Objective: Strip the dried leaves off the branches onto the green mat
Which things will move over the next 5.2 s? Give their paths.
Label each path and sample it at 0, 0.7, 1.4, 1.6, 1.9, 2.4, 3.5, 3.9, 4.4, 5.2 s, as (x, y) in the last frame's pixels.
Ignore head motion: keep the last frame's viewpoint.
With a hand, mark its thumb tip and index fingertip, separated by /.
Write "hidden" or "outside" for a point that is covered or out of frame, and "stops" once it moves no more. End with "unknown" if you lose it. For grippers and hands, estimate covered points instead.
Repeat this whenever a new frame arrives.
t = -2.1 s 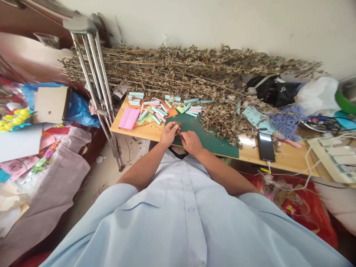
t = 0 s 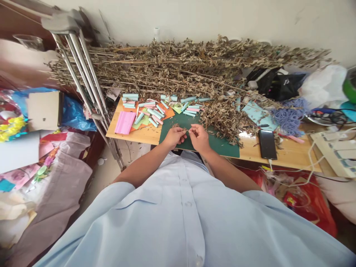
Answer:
right hand: (190, 131)/(191, 125) (190, 133)/(185, 127) (190, 131)/(190, 126) (186, 133)/(185, 133) (187, 132)/(187, 130) (187, 132)/(189, 129) (188, 130)/(191, 127) (187, 133)/(188, 129) stops

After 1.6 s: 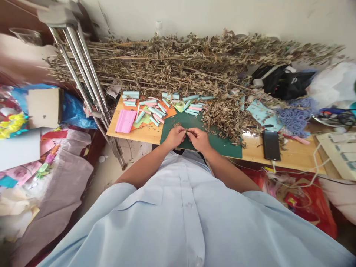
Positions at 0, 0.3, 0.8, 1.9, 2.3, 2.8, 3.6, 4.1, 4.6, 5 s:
right hand: (188, 133)/(187, 132) (188, 131)/(188, 129) (189, 131)/(191, 128) stops

